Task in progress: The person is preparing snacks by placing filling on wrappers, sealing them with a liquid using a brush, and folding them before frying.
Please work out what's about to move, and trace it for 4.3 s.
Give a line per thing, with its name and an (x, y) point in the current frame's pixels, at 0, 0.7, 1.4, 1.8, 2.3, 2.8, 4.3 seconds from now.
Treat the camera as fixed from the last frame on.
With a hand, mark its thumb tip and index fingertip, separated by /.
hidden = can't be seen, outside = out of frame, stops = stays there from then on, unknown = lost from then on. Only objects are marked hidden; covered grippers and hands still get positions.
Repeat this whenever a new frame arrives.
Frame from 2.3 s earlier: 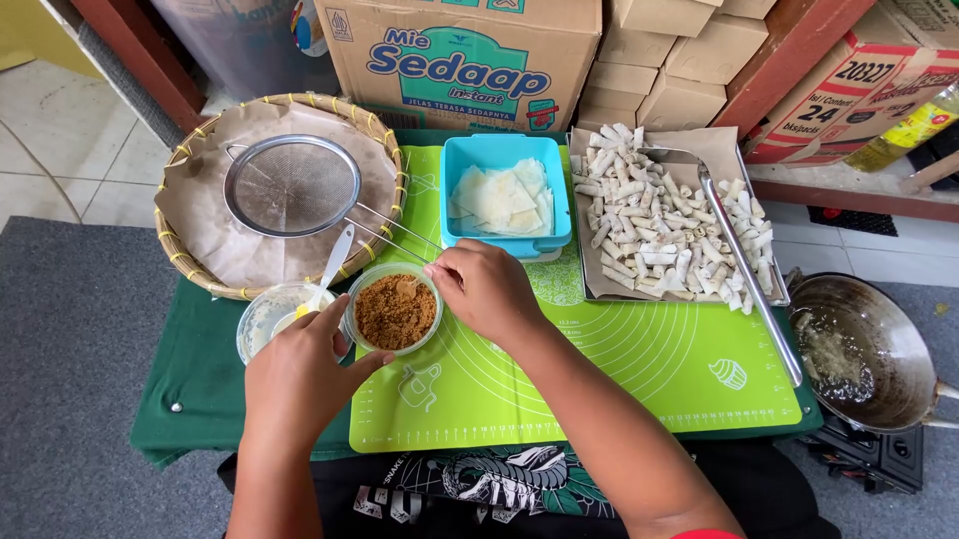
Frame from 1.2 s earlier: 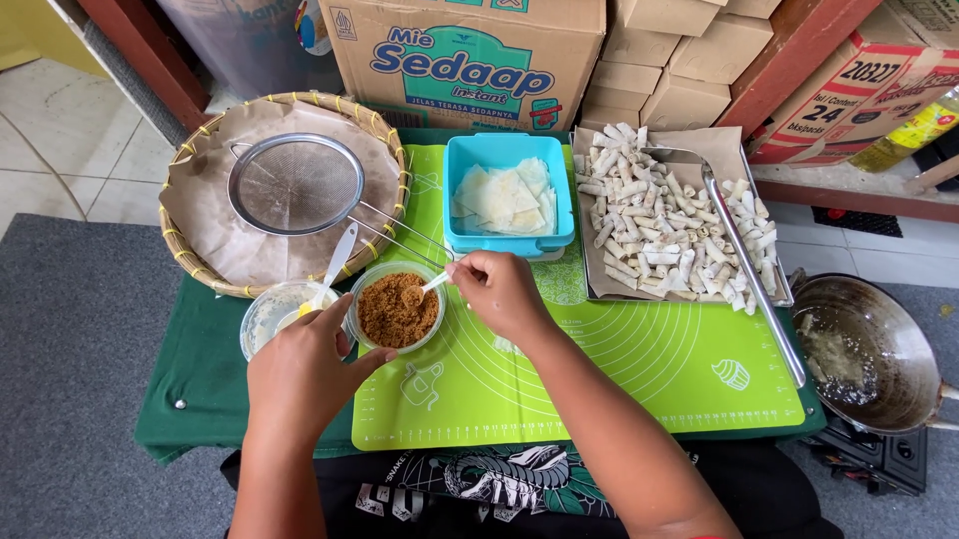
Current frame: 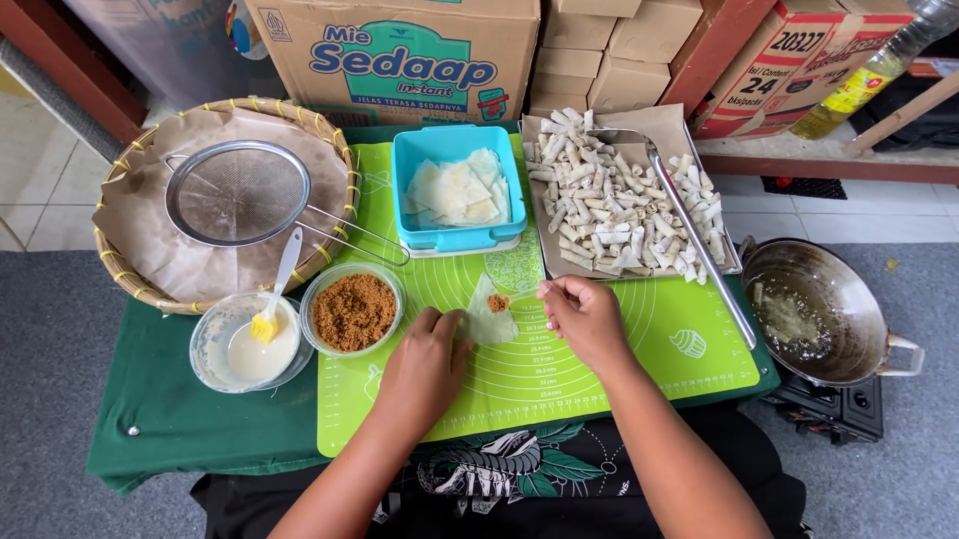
small clear plastic spoon: (518, 298) (514, 301) (514, 302) (516, 300) (445, 267) (380, 287) (381, 288)
left hand: (463, 344)/(456, 318) (462, 337)/(457, 316) (463, 340)/(458, 316) (462, 339)/(457, 317) (453, 344)/(456, 326) (331, 316)/(336, 302) (468, 333)/(455, 331)
right hand: (547, 290)/(540, 301) (540, 297)/(535, 307) (537, 292)/(531, 302) (541, 290)/(537, 299) (482, 259)/(470, 268) (393, 277)/(398, 285) (515, 326)/(519, 331)

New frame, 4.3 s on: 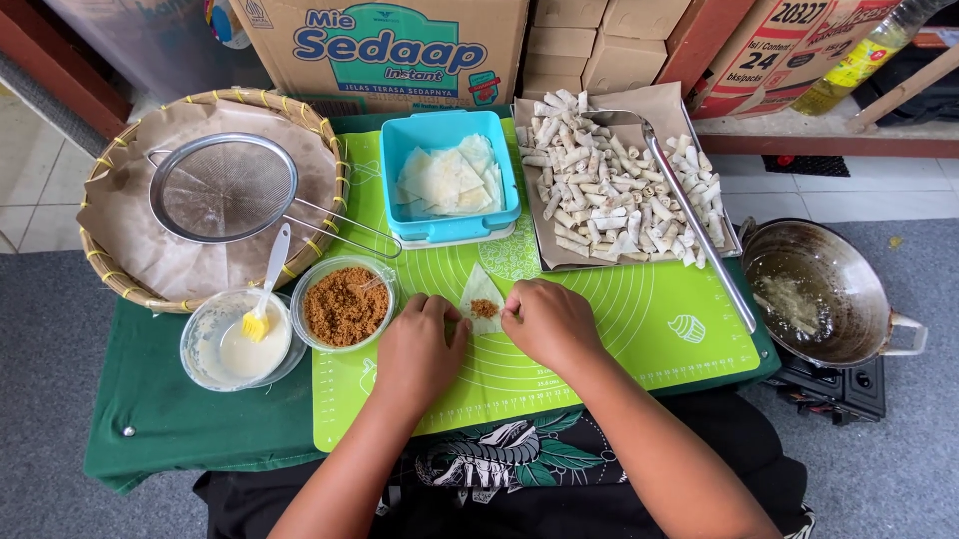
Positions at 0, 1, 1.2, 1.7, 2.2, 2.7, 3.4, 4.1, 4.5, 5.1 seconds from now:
left hand: (463, 325)/(449, 323) (461, 322)/(448, 325) (460, 325)/(450, 326) (458, 321)/(454, 313) (462, 321)/(458, 306) (456, 321)/(452, 296) (461, 321)/(459, 298) (470, 336)/(471, 308) (466, 324)/(468, 302) (461, 322)/(465, 317)
right hand: (509, 316)/(514, 321) (500, 310)/(506, 313) (504, 310)/(505, 309) (504, 311)/(499, 305) (490, 310)/(481, 301) (480, 317)/(476, 305) (491, 321)/(476, 311) (481, 321)/(490, 325) (485, 326)/(483, 318) (485, 316)/(487, 313)

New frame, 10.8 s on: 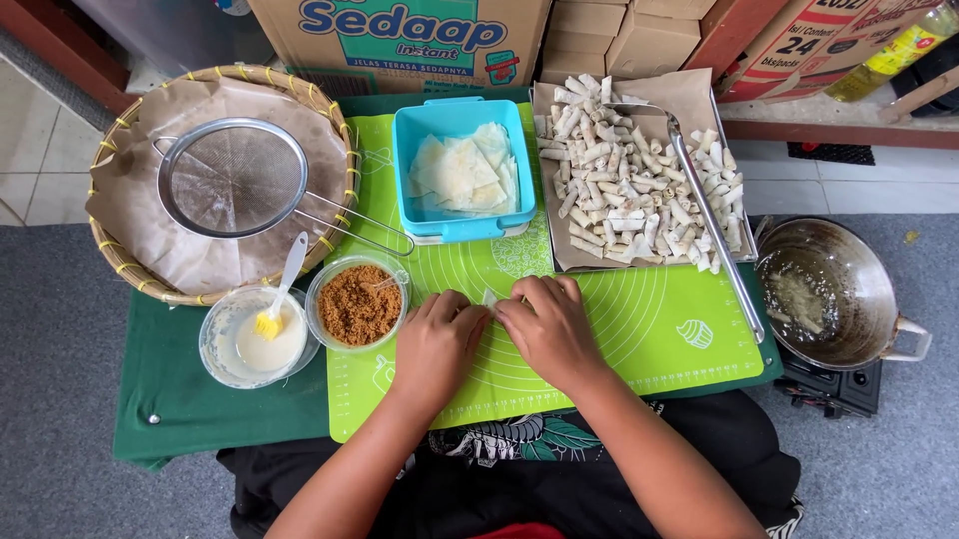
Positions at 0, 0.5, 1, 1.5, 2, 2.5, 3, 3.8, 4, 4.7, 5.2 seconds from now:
thin pastry wrapper with brown filling: (490, 301) (488, 304) (491, 310) (492, 309) (489, 306) (505, 301) (508, 303) (512, 302) (519, 298) hidden hidden
left hand: (482, 315)/(478, 318) (480, 315)/(478, 312) (483, 321)/(481, 320) (481, 317)/(481, 313) (482, 308)/(478, 307) (498, 310)/(503, 304) (499, 308)/(509, 311) (521, 312)/(518, 307) (525, 312)/(522, 301) (561, 270)/(547, 243) (547, 270)/(543, 244)
right hand: (500, 313)/(502, 313) (500, 310)/(500, 310) (504, 314)/(504, 315) (504, 316)/(504, 310) (501, 312)/(499, 304) (520, 301)/(506, 287) (514, 302)/(497, 295) (518, 304)/(504, 291) (530, 295)/(518, 280) (609, 247)/(595, 233) (598, 243)/(585, 232)

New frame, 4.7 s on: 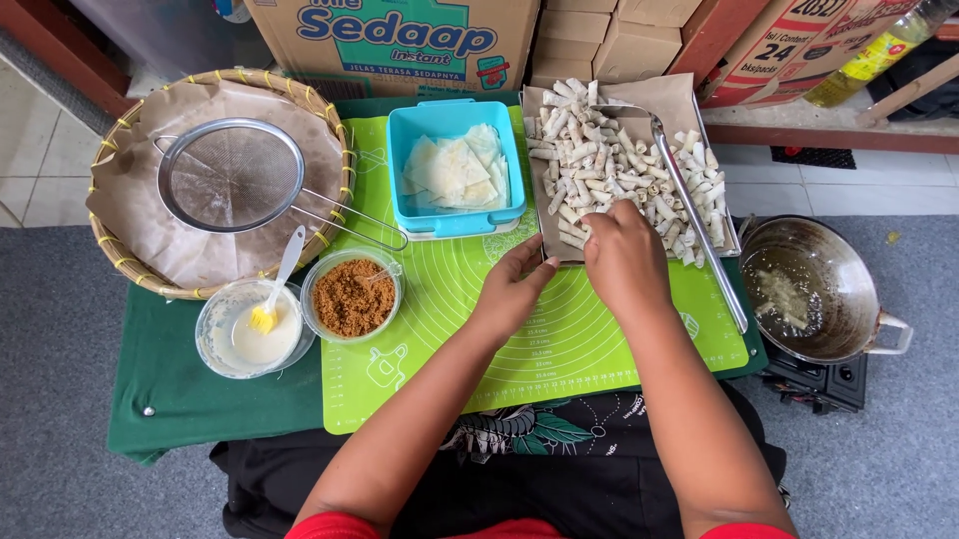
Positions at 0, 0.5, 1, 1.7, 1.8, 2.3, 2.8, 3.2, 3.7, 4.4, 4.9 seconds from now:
thin white triangular pastry wrapper: hidden hidden hidden (470, 183) (468, 182) (499, 195) (502, 235) (499, 236) (499, 240) (504, 251) (515, 251)
left hand: (554, 259)/(540, 235) (540, 260)/(536, 236) (523, 255)/(525, 232) (467, 239)/(458, 209) (468, 234)/(459, 206) (481, 214)/(476, 195) (503, 248)/(495, 234) (490, 256)/(492, 247) (499, 262)/(494, 255) (493, 262)/(492, 259) (488, 258)/(494, 258)
right hand: (599, 238)/(586, 225) (589, 235)/(577, 224) (545, 214)/(541, 203) (485, 166)/(487, 170) (488, 162)/(488, 162) (519, 178)/(510, 173) (513, 243)/(506, 231) (505, 252)/(503, 240) (513, 258)/(504, 250) (515, 261)/(506, 258) (542, 251)/(535, 249)

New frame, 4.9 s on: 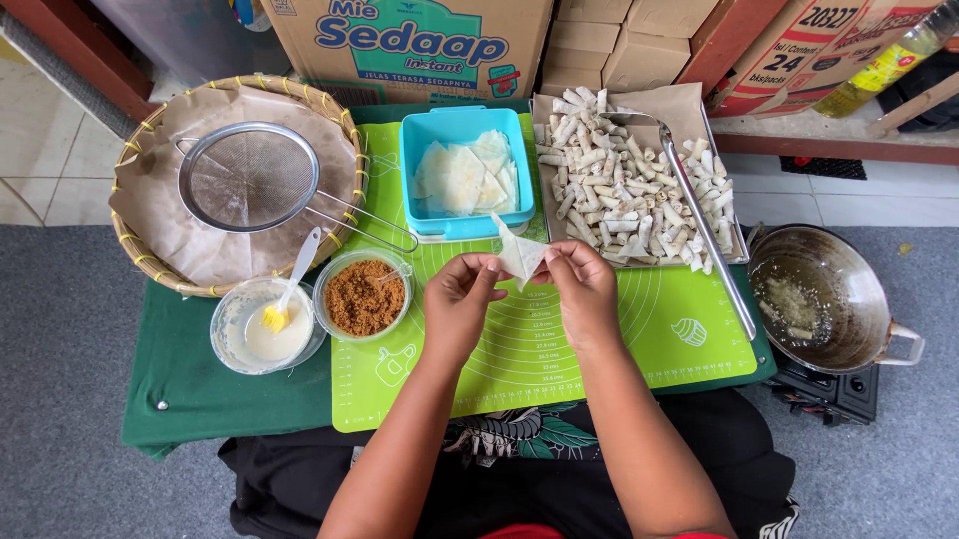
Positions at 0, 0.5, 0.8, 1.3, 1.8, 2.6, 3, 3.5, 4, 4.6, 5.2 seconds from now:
thin white triangular pastry wrapper: (523, 255) (515, 244) (524, 255) (524, 258) (528, 258) (540, 253) (551, 250) (577, 242) (553, 275) (528, 287) (506, 294)
thin translucent pastry wrapper: hidden hidden hidden hidden (498, 263) (501, 258) (510, 256) (492, 244) (451, 198) (460, 182) (460, 182)
left hand: (496, 261)/(501, 261) (507, 262)/(508, 263) (501, 261)/(506, 263) (497, 255)/(500, 244) (504, 258)/(503, 261) (491, 256)/(493, 257) (493, 262)/(493, 256) (488, 246)/(481, 234) (445, 196)/(433, 163) (511, 284)/(501, 254) (477, 314)/(478, 291)
right hand: (549, 255)/(543, 253) (511, 270)/(515, 243) (540, 258)/(528, 252) (533, 261)/(523, 255) (538, 255)/(531, 243) (568, 241)/(560, 248) (582, 239)/(571, 240) (597, 231)/(590, 234) (576, 245)/(571, 246) (537, 256)/(531, 257) (537, 283)/(528, 259)

